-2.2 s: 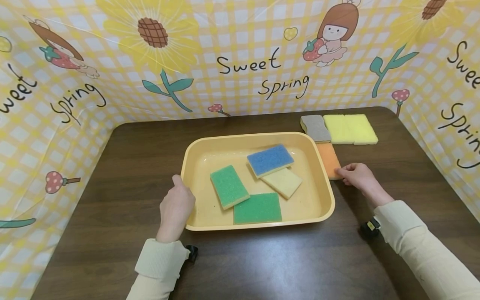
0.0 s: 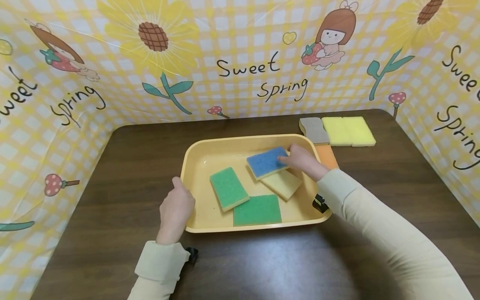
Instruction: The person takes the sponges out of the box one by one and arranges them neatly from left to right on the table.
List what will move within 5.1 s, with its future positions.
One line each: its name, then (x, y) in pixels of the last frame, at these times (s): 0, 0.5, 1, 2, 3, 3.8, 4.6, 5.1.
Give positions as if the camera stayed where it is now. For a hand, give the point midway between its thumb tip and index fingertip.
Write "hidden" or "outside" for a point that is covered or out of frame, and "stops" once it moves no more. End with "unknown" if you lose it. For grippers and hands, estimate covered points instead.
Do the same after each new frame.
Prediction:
blue sponge: (269, 163) (269, 162) (270, 162) (307, 147) (359, 162) (351, 164) (349, 162) (349, 160)
right hand: (275, 153) (274, 151) (272, 152) (315, 142) (360, 171) (353, 175) (351, 172) (350, 171)

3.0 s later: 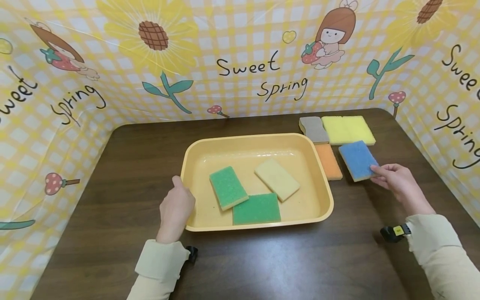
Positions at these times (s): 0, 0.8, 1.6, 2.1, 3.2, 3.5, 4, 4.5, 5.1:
blue sponge: (359, 161) (351, 163) (349, 162) stops
right hand: (360, 170) (353, 174) (351, 171) (350, 170) (353, 159) (335, 148) (294, 155) (277, 175) (273, 190)

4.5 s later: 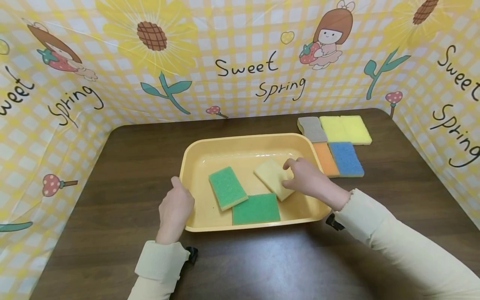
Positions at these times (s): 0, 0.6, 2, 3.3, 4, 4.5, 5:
orange and yellow sponge: (274, 178) (273, 178) (275, 180) (280, 167) (290, 159) (297, 152) (312, 144)
right hand: (276, 175) (272, 190) (280, 191) (288, 177) (299, 170) (306, 164) (319, 153)

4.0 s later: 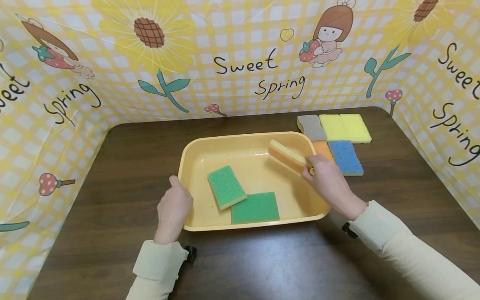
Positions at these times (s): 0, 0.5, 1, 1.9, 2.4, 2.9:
orange and yellow sponge: (289, 158) (297, 151) (311, 143) (364, 135) (375, 145) (378, 151)
right hand: (298, 169) (305, 163) (319, 152) (370, 146) (379, 154) (383, 162)

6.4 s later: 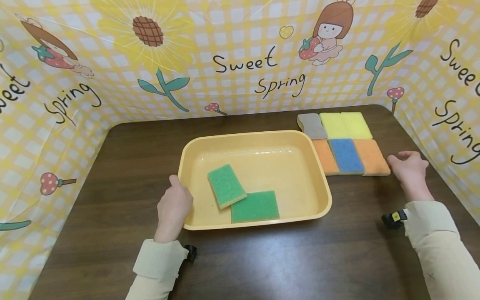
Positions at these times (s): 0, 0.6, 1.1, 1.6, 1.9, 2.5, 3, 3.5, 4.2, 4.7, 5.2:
green sponge: (254, 207) (254, 207) (254, 207) (254, 207) (254, 207) (254, 207) (254, 207) (254, 207) (254, 207) (257, 202) (266, 198)
right hand: (384, 156) (322, 146) (275, 182) (264, 191) (260, 192) (260, 199) (260, 202) (259, 199) (258, 197) (261, 191) (269, 186)

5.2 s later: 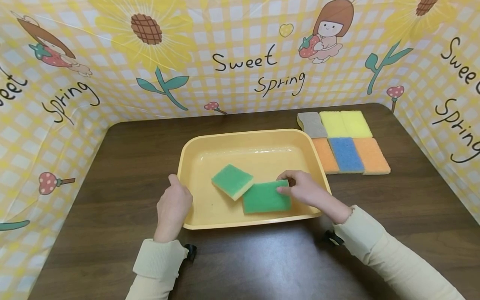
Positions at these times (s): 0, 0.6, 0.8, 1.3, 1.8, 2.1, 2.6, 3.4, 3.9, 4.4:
green sponge: (266, 197) (267, 187) (269, 184) (276, 174) (288, 162) (295, 157) (301, 152) (334, 157) (350, 173) (340, 192)
green sponge: (233, 181) (232, 171) (234, 170) (239, 168) (243, 165) (248, 163) (254, 160) (266, 167) stops
right hand: (269, 185) (273, 177) (275, 175) (283, 168) (295, 159) (301, 156) (307, 152) (340, 164) (353, 184) (341, 204)

